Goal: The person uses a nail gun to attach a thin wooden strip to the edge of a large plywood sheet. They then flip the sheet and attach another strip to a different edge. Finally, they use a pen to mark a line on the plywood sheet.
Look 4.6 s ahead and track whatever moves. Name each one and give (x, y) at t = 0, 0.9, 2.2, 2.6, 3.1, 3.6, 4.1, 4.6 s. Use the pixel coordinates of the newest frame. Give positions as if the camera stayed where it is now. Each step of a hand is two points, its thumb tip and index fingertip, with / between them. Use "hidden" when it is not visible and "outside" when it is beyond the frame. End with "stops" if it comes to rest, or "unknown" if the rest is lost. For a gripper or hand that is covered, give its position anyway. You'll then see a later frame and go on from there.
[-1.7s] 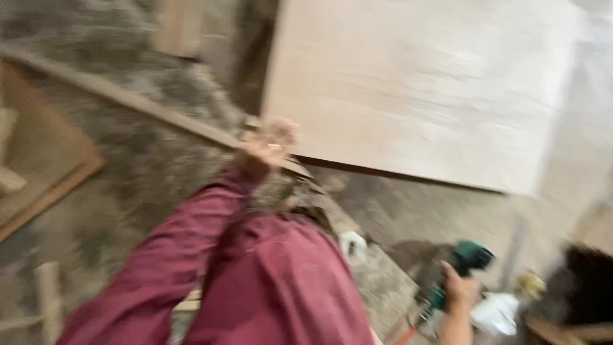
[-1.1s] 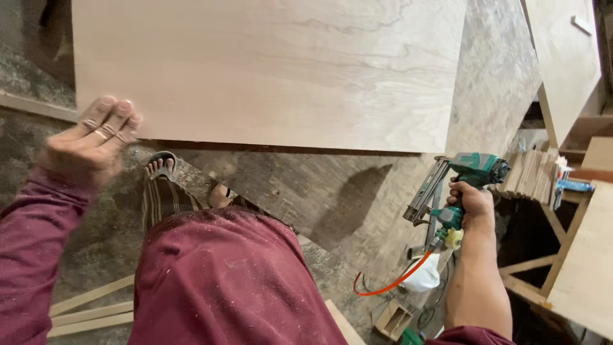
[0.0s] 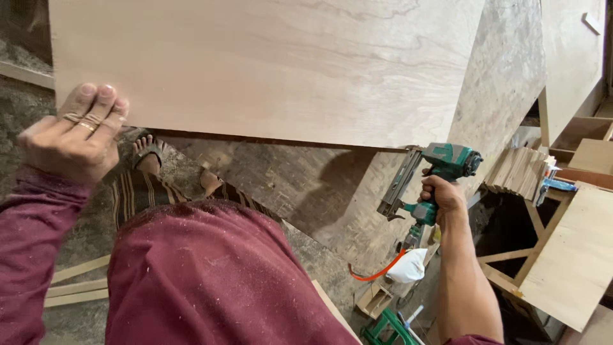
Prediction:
teal pneumatic nail gun: (439, 176) (409, 175) (336, 173) (310, 171) (298, 167) (272, 162) (247, 154) (224, 150)
left hand: (104, 112)/(122, 98) (101, 117)/(116, 104) (87, 107)/(99, 93) (98, 108)/(104, 93) (94, 111)/(109, 101) (46, 65)/(31, 58) (45, 58)/outside (49, 59)/outside
right hand: (423, 179)/(432, 179) (381, 181)/(384, 173) (277, 185)/(282, 185) (238, 193)/(237, 196) (211, 188)/(206, 197) (160, 192)/(157, 208) (120, 190)/(121, 209) (99, 191)/(103, 210)

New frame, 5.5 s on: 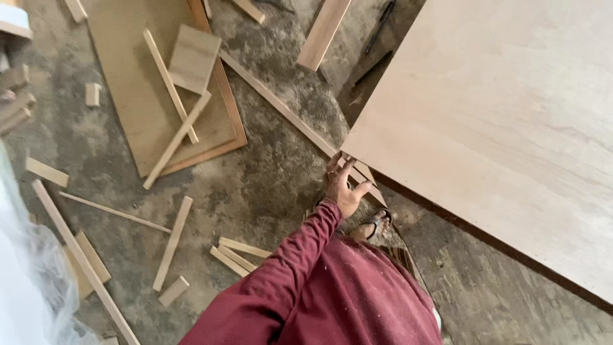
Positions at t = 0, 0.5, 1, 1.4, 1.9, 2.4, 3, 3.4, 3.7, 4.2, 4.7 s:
left hand: (367, 187)/(352, 164) (353, 160)/(344, 160) (354, 162)/(343, 158) (346, 157)/(350, 150) (340, 165)/(342, 164) (350, 169)/(357, 161) (360, 157)/(334, 133) (350, 154)/(334, 126) (344, 156)/(338, 137) (328, 151)/(326, 130) (347, 156)/(336, 123)

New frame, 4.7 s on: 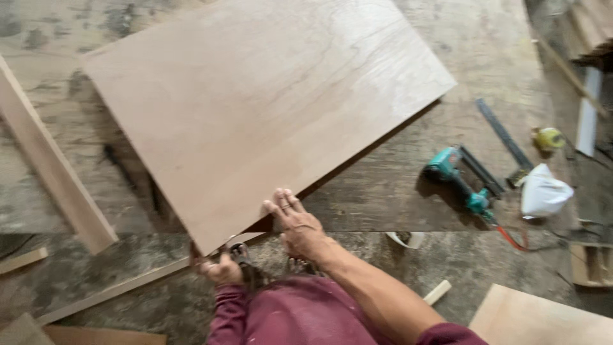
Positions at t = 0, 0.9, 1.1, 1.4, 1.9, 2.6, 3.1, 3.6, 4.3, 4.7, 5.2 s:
left hand: (228, 245)/(191, 242) (227, 239)/(210, 246) (224, 242)/(213, 247) (217, 242)/(202, 239) (212, 237)/(186, 226) (203, 242)/(184, 228) (224, 250)/(194, 229) (226, 254)/(200, 232) (226, 254)/(204, 234) (229, 245)/(197, 240) unknown
right hand: (284, 240)/(266, 204) (288, 236)/(262, 208) (288, 235)/(264, 205) (290, 233)/(266, 205) (292, 233)/(272, 203) (279, 235)/(263, 201) (272, 234)/(259, 203) (268, 233)/(255, 201) (271, 234)/(257, 201) (281, 227)/(264, 204) (280, 182)/(274, 180)

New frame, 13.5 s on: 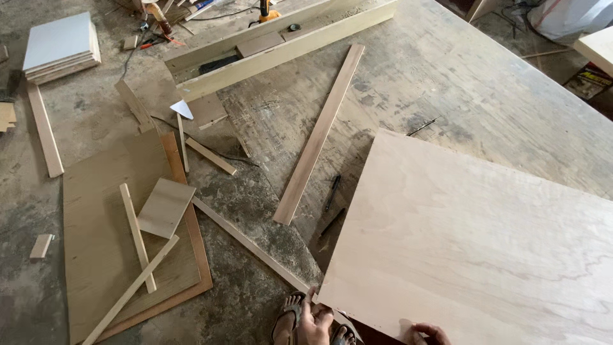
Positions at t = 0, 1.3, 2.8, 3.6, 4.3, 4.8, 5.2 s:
black pen: (331, 194) (331, 194) (331, 194) (331, 194) (409, 316) (363, 323) (362, 305)
long flat wooden plank: (320, 131) (320, 131) (320, 131) (320, 131) (320, 131) (313, 148) (321, 137)
left hand: (329, 314)/(311, 286) (330, 313)/(316, 290) (326, 300)/(320, 285) (331, 211)/(328, 202) (318, 189)/(309, 162) (317, 195)/(314, 169) (303, 189)/(302, 166)

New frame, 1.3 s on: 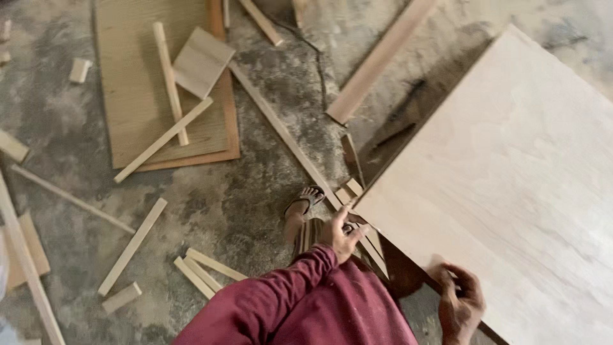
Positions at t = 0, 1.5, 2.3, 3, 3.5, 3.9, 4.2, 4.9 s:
black pen: (407, 100) (407, 100) (407, 100) (448, 255) (390, 241) (389, 223) (386, 213) (383, 213)
long flat wooden plank: (385, 56) (385, 56) (385, 56) (385, 56) (404, 27) (419, 11) outside outside
left hand: (364, 224)/(353, 197) (363, 211)/(359, 193) (395, 119)/(394, 107) (393, 87)/(395, 45) (384, 94)/(394, 59) (368, 82)/(377, 51) (363, 86)/(372, 58) (360, 86)/(368, 61)
right hand: (443, 270)/(446, 266) (447, 269)/(456, 260) (443, 264)/(451, 263) (451, 243)/(447, 234) (387, 211)/(391, 215) (385, 213)/(386, 225) (388, 216)/(390, 225) (388, 217)/(389, 227)

